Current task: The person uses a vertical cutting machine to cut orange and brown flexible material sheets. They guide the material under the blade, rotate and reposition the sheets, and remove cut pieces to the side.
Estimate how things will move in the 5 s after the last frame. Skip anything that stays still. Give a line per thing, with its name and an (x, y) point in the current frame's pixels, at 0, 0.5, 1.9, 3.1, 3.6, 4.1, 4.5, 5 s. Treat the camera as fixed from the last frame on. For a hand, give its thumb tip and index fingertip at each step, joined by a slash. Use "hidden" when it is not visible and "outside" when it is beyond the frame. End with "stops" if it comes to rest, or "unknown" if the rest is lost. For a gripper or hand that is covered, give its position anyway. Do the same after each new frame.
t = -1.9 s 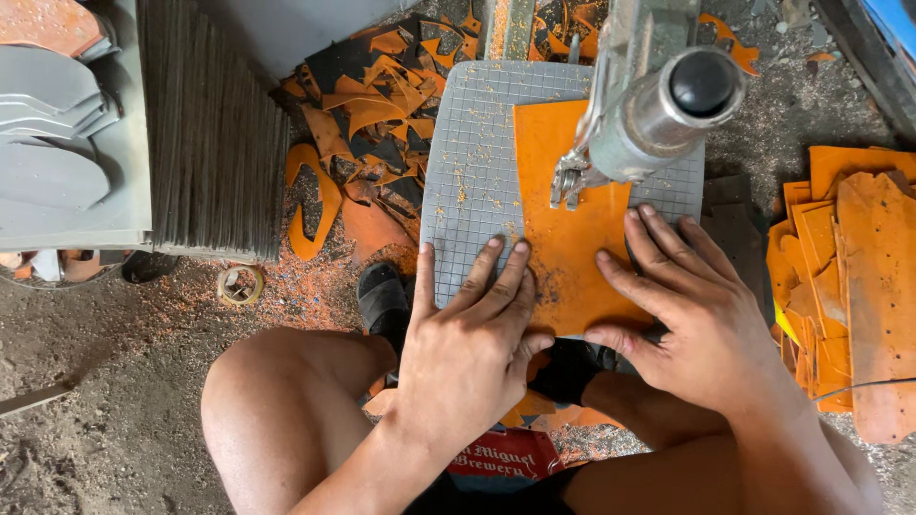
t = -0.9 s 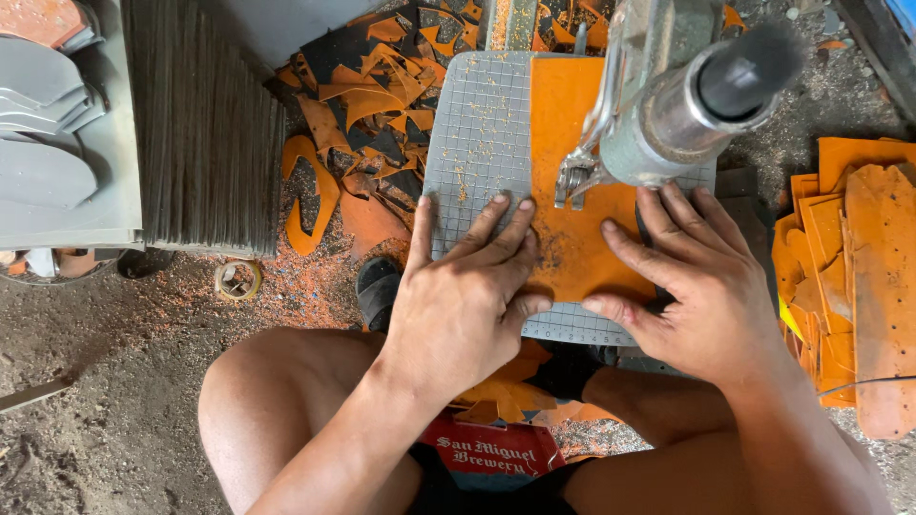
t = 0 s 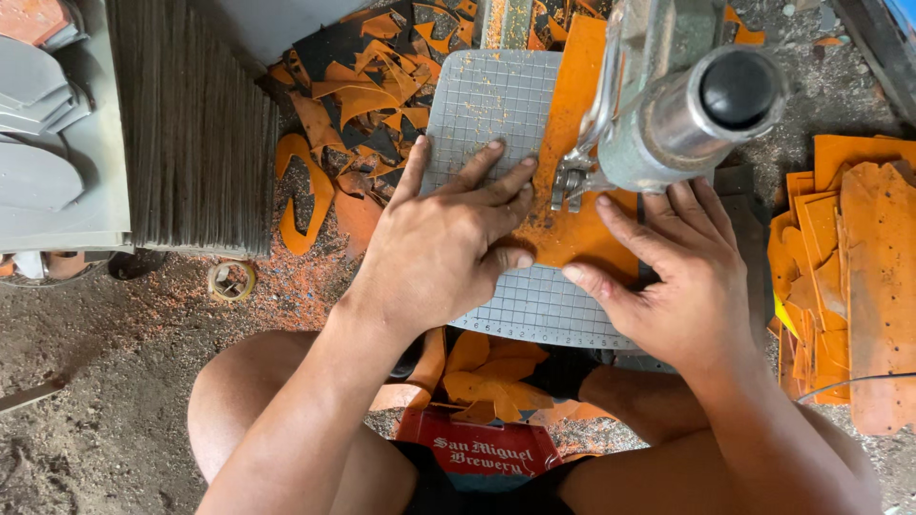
orange sheet piece: (598, 172) (605, 189) (623, 190) (629, 231) (627, 227) (630, 217) (635, 214) (677, 143)
left hand: (525, 264)/(534, 204) (514, 236)/(530, 176) (516, 159)/(548, 83) (539, 234)/(531, 208) (532, 217)/(535, 193) (541, 198)/(537, 173) (543, 187)/(539, 161) (539, 138)/(564, 92)
right hand: (566, 275)/(604, 200) (557, 272)/(601, 201) (570, 265)/(627, 219) (605, 279)/(643, 227) (595, 267)/(643, 224) (597, 253)/(642, 209) (600, 242)/(652, 197) (643, 187)/(648, 138)

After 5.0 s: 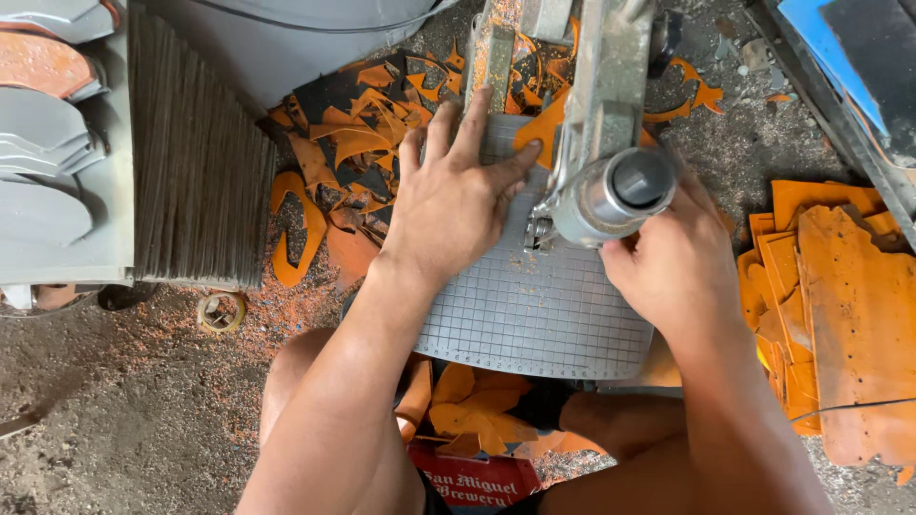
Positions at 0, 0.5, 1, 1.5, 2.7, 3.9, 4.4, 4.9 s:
orange sheet piece: (637, 193) (725, 296) hidden hidden hidden hidden hidden hidden
large brown sheet with holes: (661, 358) (661, 358) (661, 358) (661, 358) (689, 265) (642, 359) (356, 411) (424, 374)
angular orange offcut: (544, 129) (446, 68) hidden hidden hidden hidden hidden hidden
left hand: (517, 186)/(538, 148) (308, 146)/(241, 123) (317, 226)/(289, 216) (324, 247)/(303, 247) (626, 328)/(612, 306) (520, 464)/(512, 419) (371, 497)/(347, 438) (432, 488)/(409, 441)
right hand: (610, 231)/(612, 188) (762, 305)/(756, 286) (869, 356)/outside (633, 369)/(674, 349) (676, 307)/(757, 294) (743, 337)/(756, 294) (581, 423)/(562, 358) (640, 379)/(633, 325)

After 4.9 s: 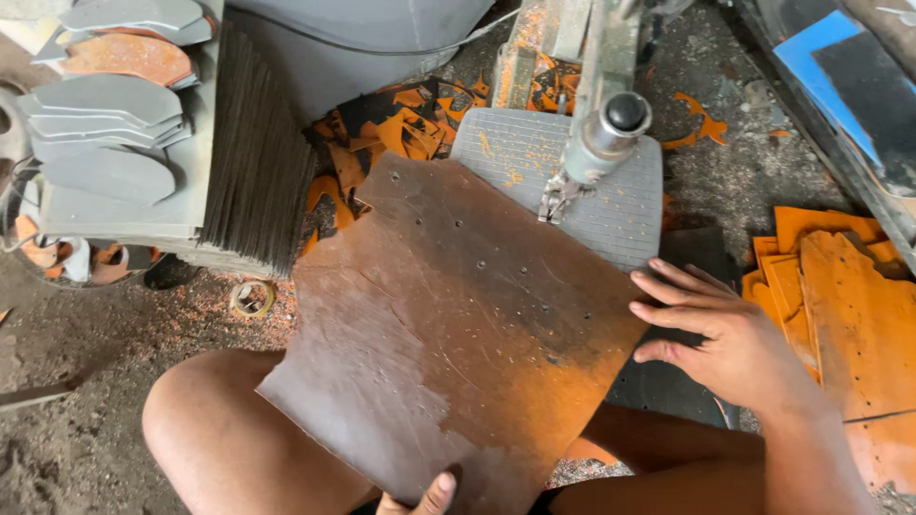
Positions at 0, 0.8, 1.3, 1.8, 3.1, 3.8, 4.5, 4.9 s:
large brown sheet with holes: (451, 336) (418, 316) (440, 332) (436, 316) (466, 130) (458, 125) (440, 124) (439, 133)
left hand: (446, 465)/(426, 424) (388, 444)/(396, 417) (411, 453)/(391, 429) (413, 437)/(387, 407) (475, 296)/(509, 189) (490, 295)/(504, 185) (504, 293)/(500, 183) (506, 296)/(496, 184)
right hand: (641, 355)/(635, 307) (616, 339)/(608, 308) (635, 322)/(624, 287) (644, 303)/(622, 285) (509, 311)/(602, 214) (524, 311)/(579, 193) (540, 310)/(576, 187) (547, 311)/(573, 202)

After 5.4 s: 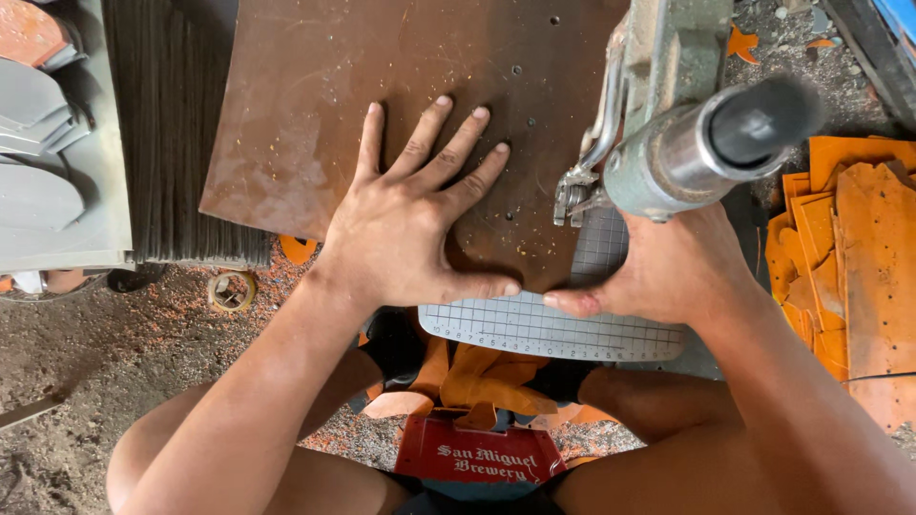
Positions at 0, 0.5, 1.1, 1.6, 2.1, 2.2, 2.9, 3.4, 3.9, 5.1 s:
large brown sheet with holes: (415, 100) (416, 84) (418, 70) (402, 79) (338, 136) (330, 147) (328, 177) (334, 192) (325, 195) (376, 338)
left hand: (510, 291)/(499, 150) (505, 271)/(506, 125) (508, 258)/(506, 105) (514, 252)/(494, 105) (536, 258)/(452, 147) (541, 257)/(448, 154) (486, 301)/(490, 229) (510, 298)/(500, 230) (516, 285)/(504, 220) (533, 324)/(509, 264)
right hand: (557, 305)/(590, 167) (549, 288)/(588, 155) (551, 279)/(590, 122) (563, 235)/(591, 100) (576, 258)/(611, 184) (578, 254)/(617, 189) (576, 294)/(589, 242) (572, 284)/(585, 228) (581, 269)/(586, 218) (553, 410)/(540, 392)

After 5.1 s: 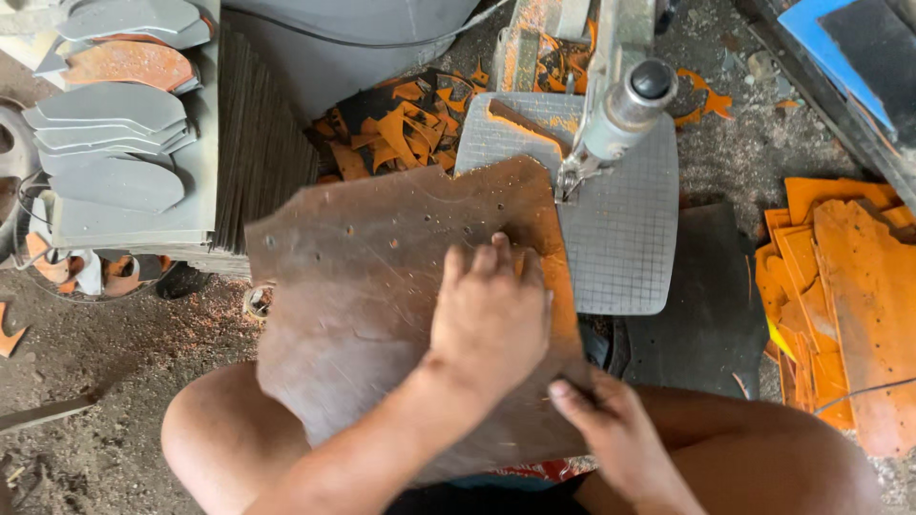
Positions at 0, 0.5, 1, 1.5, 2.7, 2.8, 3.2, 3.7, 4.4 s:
large brown sheet with holes: (408, 315) (548, 376) (559, 378) (569, 375) (587, 354) (586, 352) (588, 346) (597, 336) (605, 321)
left hand: (541, 296)/(521, 250) (409, 336)/(397, 325) (415, 341)/(403, 341) (421, 341)/(410, 352) (433, 324)/(423, 346) (433, 322)/(423, 346) (434, 316)/(420, 344) (435, 303)/(419, 335) (438, 286)/(424, 320)
right hand: (559, 386)/(548, 377) (703, 379)/(697, 360) (718, 373)/(701, 355) (722, 365)/(711, 352) (748, 330)/(742, 325) (749, 323)/(741, 320) (751, 311)/(746, 310) (753, 297)/(751, 301) (753, 276)/(755, 277)

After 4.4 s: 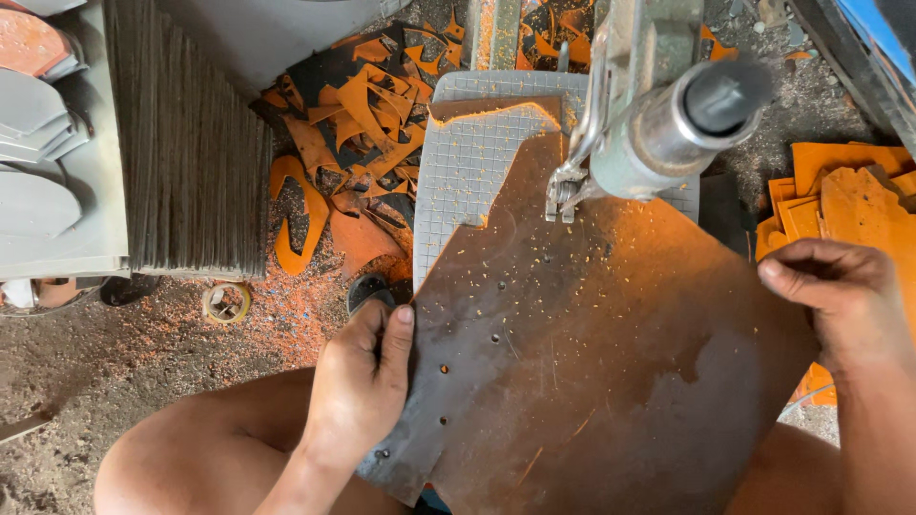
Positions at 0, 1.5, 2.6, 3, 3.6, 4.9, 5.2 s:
large brown sheet with holes: (601, 336) (645, 320) (653, 268) (655, 237) (658, 189) (618, 136) (610, 136)
left hand: (406, 309)/(392, 348) (516, 463)/(538, 377) (561, 431)/(568, 340) (588, 411)/(587, 324) (629, 372)/(613, 298) (708, 287)/(683, 220) (553, 362)/(560, 317)
right hand: (766, 272)/(767, 272) (773, 340)/(774, 321) (790, 266)/(789, 254) (796, 212)/(824, 208) (661, 305)/(680, 278) (706, 199)/(721, 174) (591, 303)/(638, 232)

